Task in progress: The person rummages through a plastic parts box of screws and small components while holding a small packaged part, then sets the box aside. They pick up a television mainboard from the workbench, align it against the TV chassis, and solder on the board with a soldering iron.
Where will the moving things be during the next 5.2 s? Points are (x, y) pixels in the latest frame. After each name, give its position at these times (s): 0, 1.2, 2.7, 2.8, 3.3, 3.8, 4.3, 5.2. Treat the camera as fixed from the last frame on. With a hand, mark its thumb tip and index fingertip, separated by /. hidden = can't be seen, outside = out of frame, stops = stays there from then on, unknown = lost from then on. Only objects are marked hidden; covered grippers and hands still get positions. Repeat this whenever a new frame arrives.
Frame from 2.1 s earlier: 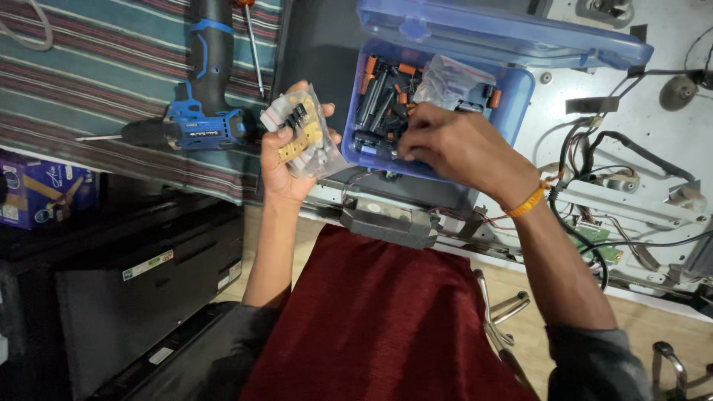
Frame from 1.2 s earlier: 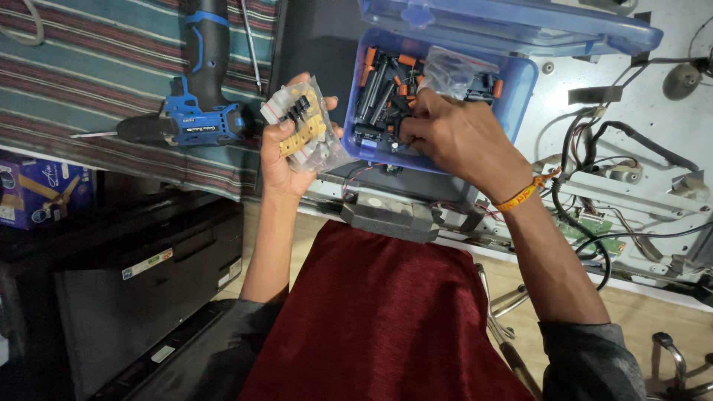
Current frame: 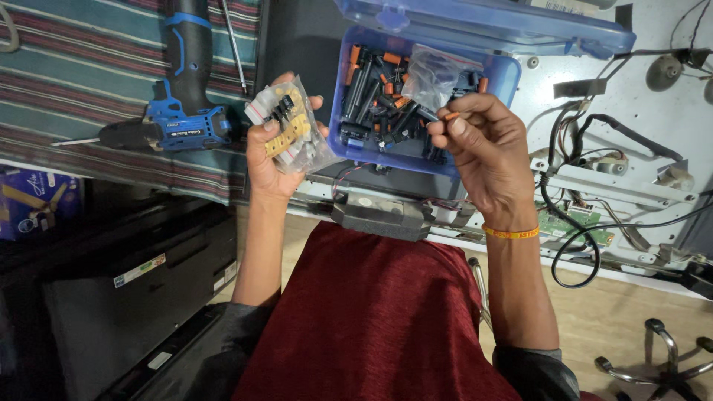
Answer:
plastic packets of capacitors on yellow tape: (287, 126) (253, 116) (243, 111) (246, 110) (241, 109) (236, 110) (249, 115) (243, 115)
small black capacitor: hidden hidden hidden hidden hidden (318, 66) (366, 75) (363, 70)
left hand: (275, 125)/(289, 76) (236, 113)/(254, 62) (220, 107)/(246, 55) (222, 106)/(248, 55) (216, 103)/(243, 51) (211, 107)/(239, 51) (225, 108)/(252, 56) (218, 112)/(244, 55)
right hand: (455, 119)/(455, 105) (383, 127)/(383, 106) (357, 104)/(317, 68) (355, 99)/(337, 81) (324, 51)/(329, 22) (321, 80)/(323, 56) (370, 86)/(373, 60) (360, 90)/(367, 54)

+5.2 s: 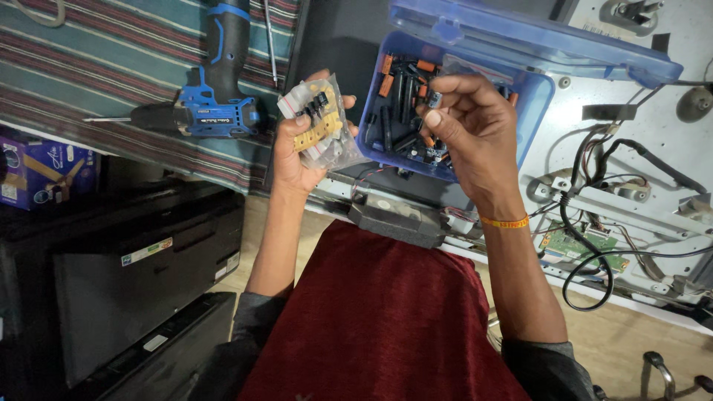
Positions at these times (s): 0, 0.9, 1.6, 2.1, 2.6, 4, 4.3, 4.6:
plastic packets of capacitors on yellow tape: (319, 124) (309, 129) (299, 129) stops
small black capacitor: (433, 100) (396, 118) hidden hidden hidden hidden hidden hidden
left hand: (305, 120)/(323, 75) (296, 126)/(316, 82) (284, 125)/(306, 82) stops
right hand: (429, 115)/(437, 88) (400, 131)/(399, 109) (399, 105)/(390, 93) (376, 95)/(376, 85) (381, 102)/(368, 77) (392, 110)/(382, 86) (384, 116)/(366, 93) (390, 120)/(370, 95)

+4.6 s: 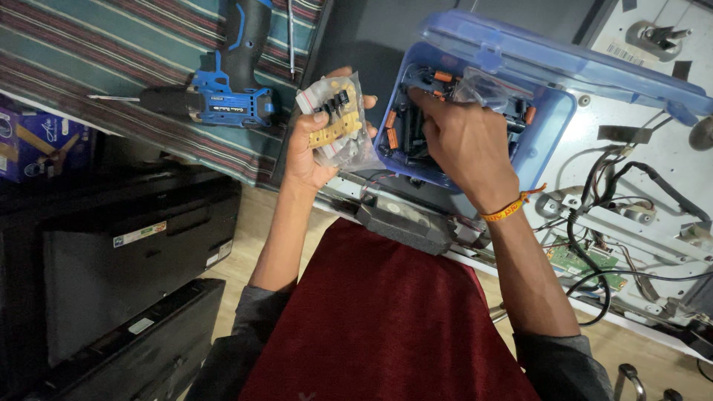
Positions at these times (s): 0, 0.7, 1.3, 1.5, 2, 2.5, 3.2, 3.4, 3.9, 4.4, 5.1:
clear zip bag of small parts: (485, 90) (485, 90) (485, 90) (485, 90) (485, 90) (485, 90) (461, 109) (475, 106) stops
right hand: (433, 118)/(414, 91) (433, 121)/(413, 92) (424, 128)/(403, 100) (424, 127)/(402, 99) (424, 129)/(407, 100) (426, 125)/(412, 103) (472, 102)/(460, 86) (467, 130)/(462, 116) (455, 135)/(446, 121) (446, 143)/(436, 129) (448, 145)/(438, 131)

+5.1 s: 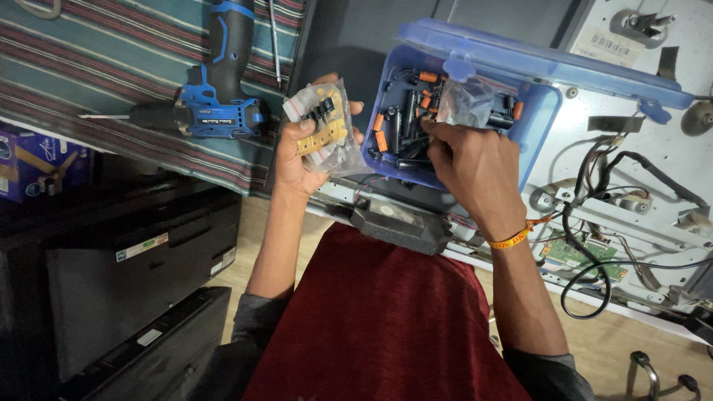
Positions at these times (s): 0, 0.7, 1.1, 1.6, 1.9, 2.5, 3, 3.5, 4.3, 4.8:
clear zip bag of small parts: (466, 102) (466, 102) (466, 102) (466, 102) (466, 102) (466, 102) (466, 102) (466, 102) (466, 103) (394, 115)
right hand: (438, 140)/(427, 126) (432, 132)/(427, 98) (426, 138)/(417, 100) (429, 135)/(412, 104) (427, 134)/(410, 104) (428, 129)/(419, 99) (419, 128)/(407, 93) (422, 127)/(411, 97) (458, 130)/(480, 111) (390, 154)/(409, 126)

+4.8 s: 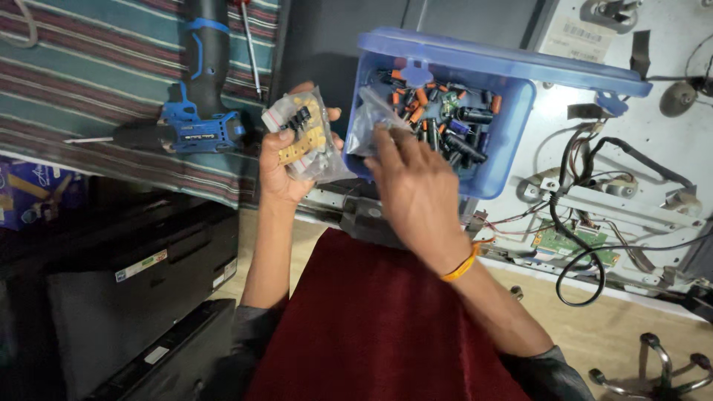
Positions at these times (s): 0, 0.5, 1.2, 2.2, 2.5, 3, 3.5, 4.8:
plastic packets of capacitors on yellow tape: (303, 136) (312, 136) (311, 133) (316, 129) stops
left hand: (288, 133)/(308, 87) (299, 132)/(318, 86) (298, 132)/(317, 84) (306, 127)/(323, 80) stops
right hand: (368, 165)/(382, 136) (388, 195)/(396, 167) (435, 139)/(440, 102) (440, 136)/(444, 114) (437, 137)/(444, 116) (440, 133)/(444, 114) (442, 134)/(446, 119) (495, 141)/(494, 130)

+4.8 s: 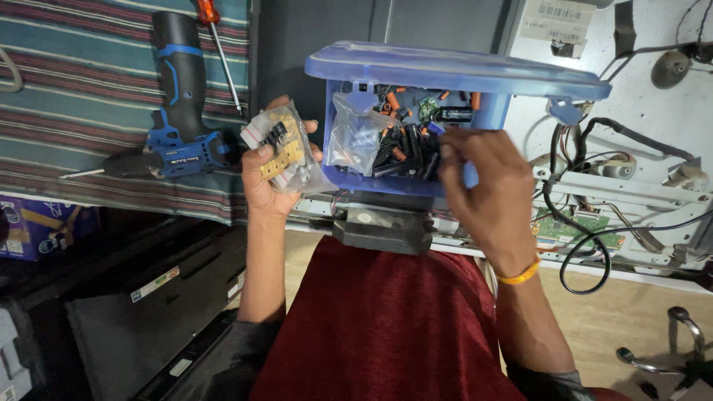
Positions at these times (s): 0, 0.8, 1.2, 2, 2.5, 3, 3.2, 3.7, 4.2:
plastic packets of capacitors on yellow tape: (282, 150) (278, 154) (270, 159) (272, 159) (269, 162) (266, 158) (266, 157) (266, 149) (268, 141)
left hand: (269, 152)/(285, 99) (263, 157)/(281, 105) (255, 161)/(273, 108) (258, 161)/(276, 107) (254, 164)/(273, 110) (251, 159)/(270, 106) (251, 159)/(270, 104) (252, 149)/(272, 99) (254, 142)/(275, 90)
right hand: (451, 150)/(448, 139) (446, 169)/(429, 160) (469, 132)/(446, 114) (475, 160)/(462, 149) (411, 166)/(422, 151) (427, 180)/(414, 166) (427, 146)/(415, 136) (489, 109)/(491, 100) (461, 175)/(428, 169)

